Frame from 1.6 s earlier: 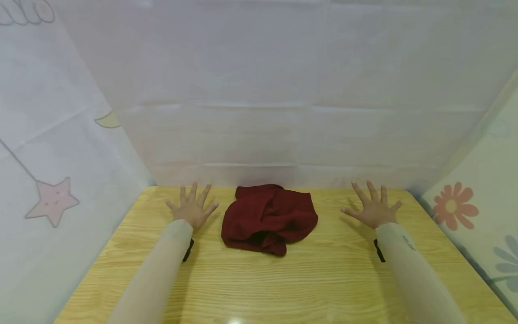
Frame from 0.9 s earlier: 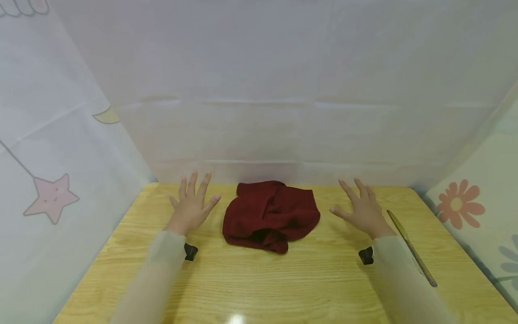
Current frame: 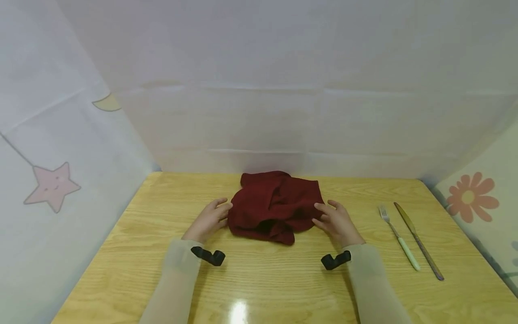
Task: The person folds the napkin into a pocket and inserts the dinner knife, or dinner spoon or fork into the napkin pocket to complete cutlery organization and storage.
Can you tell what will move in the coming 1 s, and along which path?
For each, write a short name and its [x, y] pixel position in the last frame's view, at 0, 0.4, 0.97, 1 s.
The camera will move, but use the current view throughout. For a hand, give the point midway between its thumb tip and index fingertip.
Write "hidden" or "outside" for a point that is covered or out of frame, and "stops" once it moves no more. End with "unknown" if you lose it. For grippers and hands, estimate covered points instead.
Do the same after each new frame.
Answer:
left hand: [223, 201] [239, 211] [218, 190] [216, 188]
right hand: [317, 203] [303, 206] [323, 187] [325, 186]

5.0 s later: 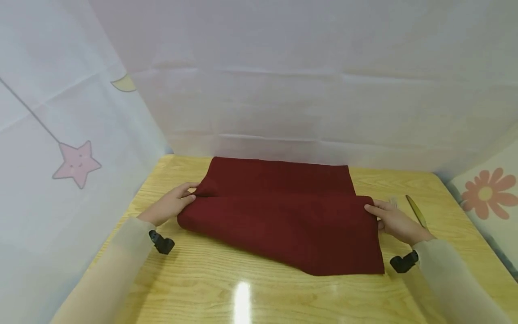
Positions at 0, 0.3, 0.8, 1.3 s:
left hand: [192, 190] [183, 206] [208, 191] [212, 199]
right hand: [354, 207] [358, 226] [338, 202] [336, 207]

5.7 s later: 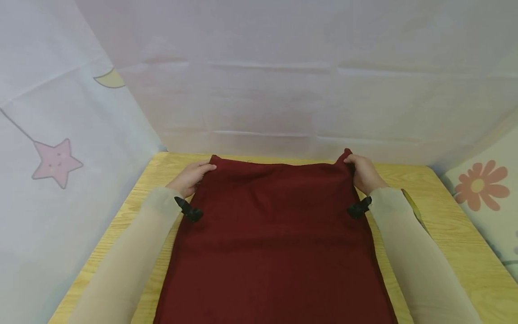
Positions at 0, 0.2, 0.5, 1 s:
left hand: [211, 164] [210, 165] [218, 169] [221, 170]
right hand: [339, 160] [335, 154] [334, 150] [343, 155]

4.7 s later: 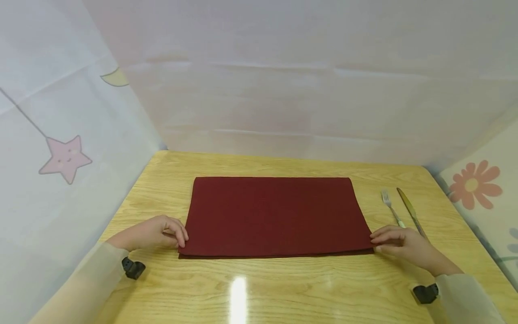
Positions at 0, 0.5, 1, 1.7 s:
right hand: [368, 244] [367, 249] [367, 252] [366, 258]

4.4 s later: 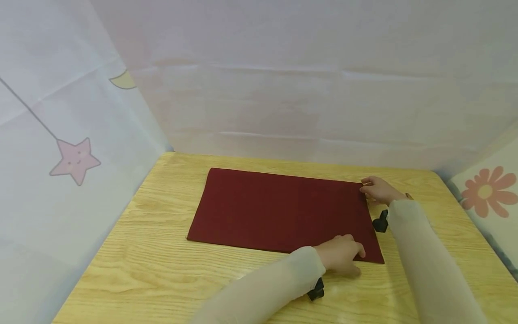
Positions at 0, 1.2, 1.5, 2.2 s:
dark red cloth napkin: [287, 213] [286, 213] [286, 213] [269, 209]
left hand: [357, 266] [354, 249] [351, 239] [304, 223]
right hand: [355, 185] [353, 180] [352, 173] [331, 145]

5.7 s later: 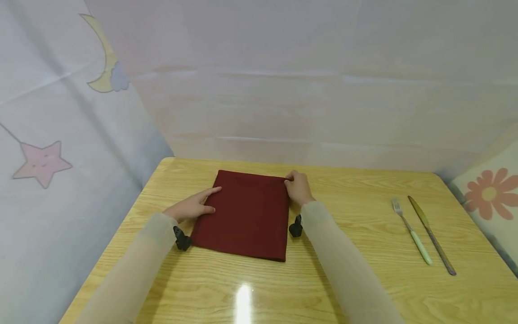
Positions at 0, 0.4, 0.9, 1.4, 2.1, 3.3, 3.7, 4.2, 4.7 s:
dark red cloth napkin: [246, 214] [248, 214] [250, 215] [268, 220] [269, 220] [271, 217] [276, 215] [285, 219] [286, 219]
left hand: [211, 198] [213, 197] [215, 198] [226, 200] [229, 194] [245, 210] [251, 222] [264, 241] [265, 232]
right hand: [279, 180] [284, 195] [287, 232] [307, 229] [298, 234] [286, 222] [293, 204] [291, 198] [290, 218]

